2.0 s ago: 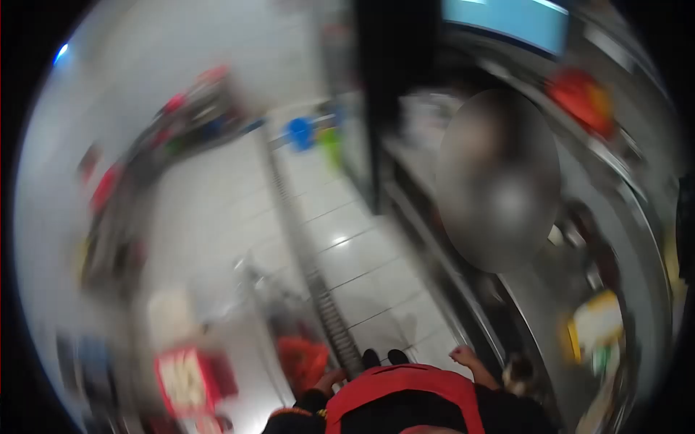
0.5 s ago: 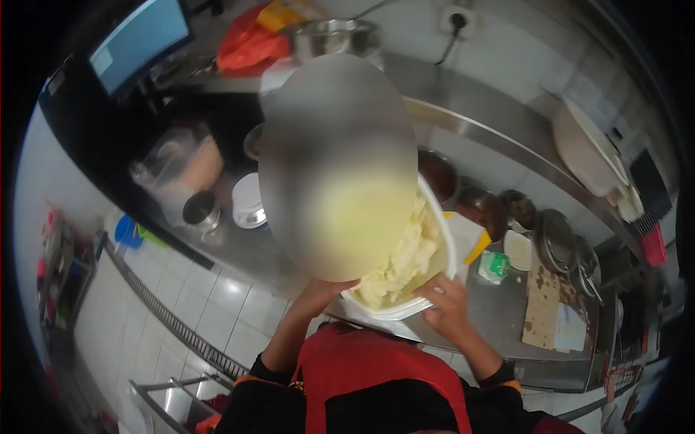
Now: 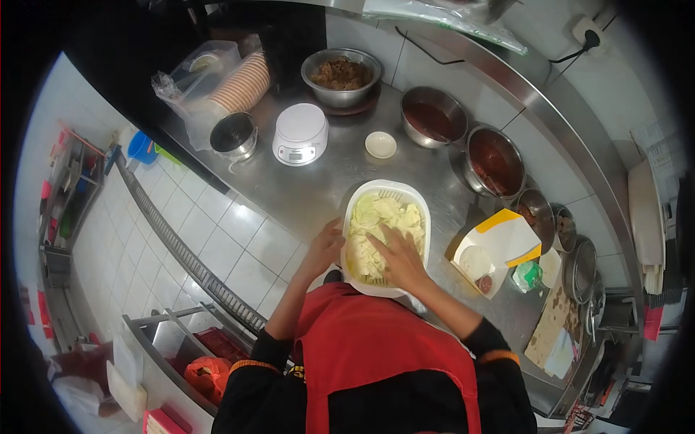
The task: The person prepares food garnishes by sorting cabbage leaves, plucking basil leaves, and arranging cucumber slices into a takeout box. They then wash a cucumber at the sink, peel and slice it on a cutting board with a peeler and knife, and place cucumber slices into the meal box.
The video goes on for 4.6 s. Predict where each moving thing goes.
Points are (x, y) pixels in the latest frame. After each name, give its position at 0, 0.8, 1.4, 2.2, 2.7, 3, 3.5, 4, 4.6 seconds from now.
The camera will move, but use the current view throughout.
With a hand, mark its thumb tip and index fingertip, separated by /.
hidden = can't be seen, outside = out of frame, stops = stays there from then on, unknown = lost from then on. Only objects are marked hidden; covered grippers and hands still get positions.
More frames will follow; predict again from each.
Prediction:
yellow and white cabbage basket: (387, 237) (399, 229) stops
pale cabbage leaf: hidden hidden hidden hidden (404, 218) (406, 226) (400, 223) (445, 226) (416, 215)
left hand: (342, 243)/(340, 222) (332, 252)/(336, 238) (329, 259)/(332, 244) (326, 242)/(332, 229) (339, 223)/(348, 214) (387, 225)/(393, 200) (390, 219)/(392, 206) (383, 223)/(396, 214) (409, 208)/(415, 200)
right hand: (387, 256)/(378, 235) (401, 250)/(402, 241) (418, 245)/(410, 240) (379, 234)/(376, 223) (426, 215)/(423, 210) (426, 224)/(425, 214) (414, 231)/(418, 222) (452, 224)/(445, 220) (420, 223)/(440, 203)

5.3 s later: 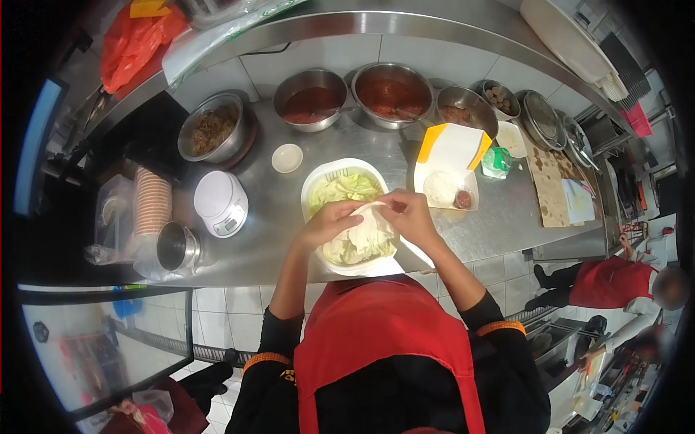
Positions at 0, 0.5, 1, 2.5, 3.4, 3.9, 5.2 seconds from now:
yellow and white cabbage basket: (349, 216) (349, 216) (349, 216) (349, 216) (349, 216) (346, 219) (360, 231)
pale cabbage leaf: (369, 220) (273, 230) (300, 246) (345, 224) (351, 225) (386, 221) (492, 167)
left hand: (363, 213)/(369, 213) (253, 217)/(261, 209) (293, 244)/(288, 232) (327, 228)/(312, 212) (338, 239)/(300, 194) (309, 268)/(307, 255) (380, 274)/(373, 267)
right hand: (378, 209)/(378, 203) (366, 235)/(365, 219) (378, 199)/(371, 194) (348, 218)/(340, 203) (364, 237)/(370, 233) (391, 212)/(392, 198) (492, 177)/(497, 166)

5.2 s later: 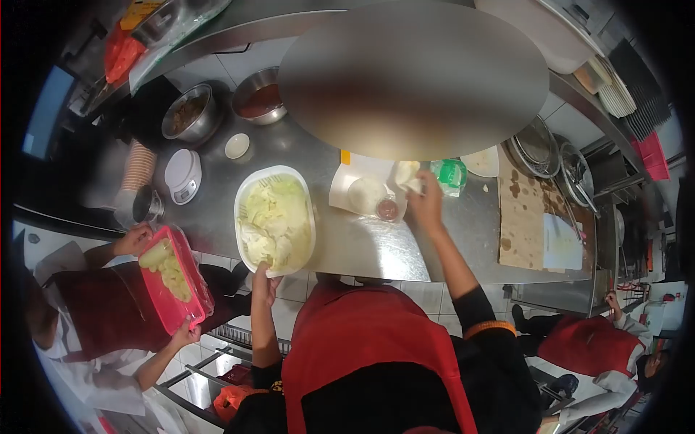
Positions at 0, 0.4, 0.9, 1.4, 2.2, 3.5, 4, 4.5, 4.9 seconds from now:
yellow and white cabbage basket: (275, 220) (270, 224) outside outside stops
pale cabbage leaf: (407, 176) (388, 186) (384, 192) stops
steel bowl of basil: (165, 22) (165, 22) (165, 22) (165, 22) (229, 212) (265, 232) stops
left hand: (267, 261)/(270, 255) (255, 266)/(262, 254) (103, 64)/(141, 30) (183, 29)/(179, 18) (200, 255)/(213, 239) (214, 245)/(212, 235) (230, 232)/(230, 220) (241, 234)/(238, 227) (238, 226)/(234, 221)
right hand: (410, 188)/(416, 176) (394, 199)/(398, 194) (389, 190)/(389, 183) outside (260, 239)/(243, 232) (253, 236)/(251, 227) (245, 222)/(242, 223) (259, 215)/(257, 216) (250, 222)/(250, 221)

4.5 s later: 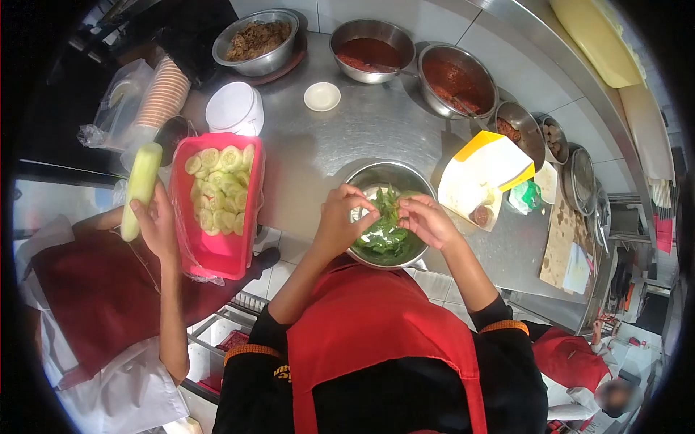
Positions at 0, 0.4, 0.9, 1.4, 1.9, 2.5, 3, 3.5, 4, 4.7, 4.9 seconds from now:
green basil sprig: (388, 206) (392, 207) (412, 201) (437, 210) (409, 235) (429, 226) (505, 198) (490, 194) stops
left hand: (374, 220)/(371, 211) (385, 213)/(381, 206) (365, 209)/(361, 206) (298, 355)/(295, 355) (399, 259)/(405, 250) (428, 239)/(426, 217) (310, 225)/(309, 210) (302, 233)/(301, 219) (317, 230)/(321, 217) (329, 226)/(330, 213) (368, 225)/(366, 210)
right hand: (404, 202)/(400, 202) (401, 212)/(398, 209) (414, 201)/(407, 203) (443, 202)/(440, 206) (425, 234)/(424, 231) (451, 230)/(448, 228) (495, 200)/(501, 195) (389, 215)/(384, 208) (376, 219)/(373, 214) (384, 214)/(379, 212) (391, 212)/(386, 206)

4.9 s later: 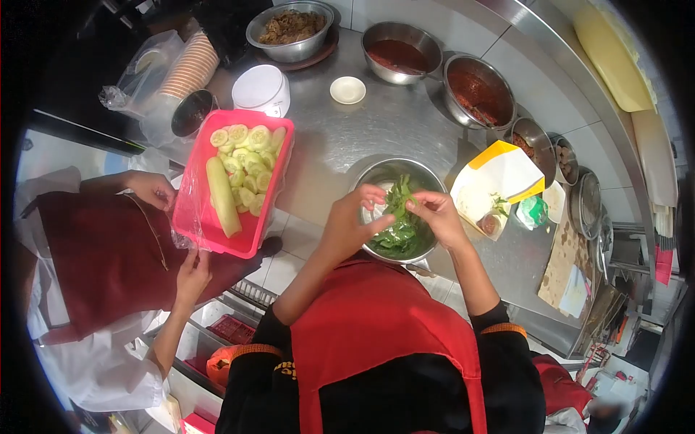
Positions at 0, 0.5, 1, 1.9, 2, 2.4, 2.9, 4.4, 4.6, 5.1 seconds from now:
steel bowl of basil: (400, 209) (400, 209) (400, 209) (400, 209) (400, 209) (400, 209) (400, 209) outside outside outside
green basil sprig: (400, 197) (430, 197) (426, 197) (410, 201) (409, 201) (424, 207) (502, 206) stops
left hand: (386, 213)/(385, 199) (418, 211)/(416, 201) (420, 207)/(418, 207) (403, 196)/(409, 195) (401, 197)/(409, 196) (418, 207)/(434, 213) (353, 221)/(353, 209) (246, 270)/(256, 254) (211, 275)/(215, 261) (175, 233)/(173, 227)
right hand: (407, 205)/(403, 200) (429, 208)/(425, 202) (434, 203)/(430, 194) (442, 203)/(444, 188) (447, 204)/(448, 189) (430, 214)/(426, 209) (502, 206)/(507, 204) (615, 38)/(610, 36) (606, 21)/(597, 16) (257, 153)/(251, 147)

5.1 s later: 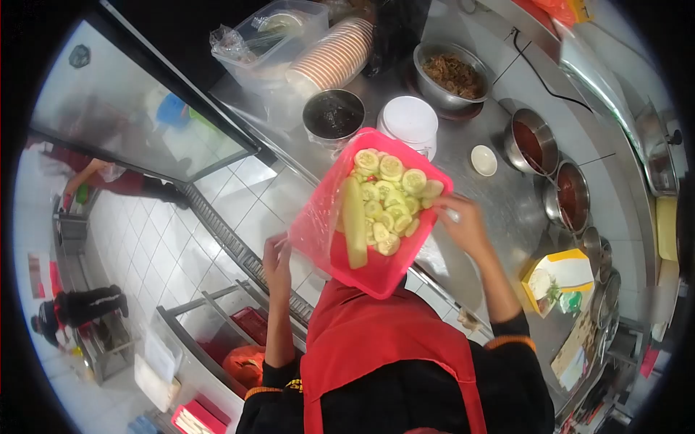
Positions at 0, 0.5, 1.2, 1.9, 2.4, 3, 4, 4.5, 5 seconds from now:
pink tray of cucumber slices: (372, 212) (392, 227) (485, 260) (501, 249) (500, 242) (500, 241) (509, 242) stops
left hand: (291, 245)/(285, 235) (337, 216)/(347, 196) (461, 238)/(472, 222) (485, 221)/(492, 209) (486, 202)/(496, 196) (485, 198)/(496, 196) (498, 204)/(510, 201) (500, 226)/(510, 223) (498, 234)/(506, 232)
right hand: (440, 210)/(435, 202) (410, 216)/(416, 198) (490, 298)/(493, 288) (508, 274)/(506, 268) (506, 247)/(509, 237) (497, 250)/(506, 232) (540, 254)/(535, 252) (538, 266)/(541, 260) (545, 246)/(542, 238)

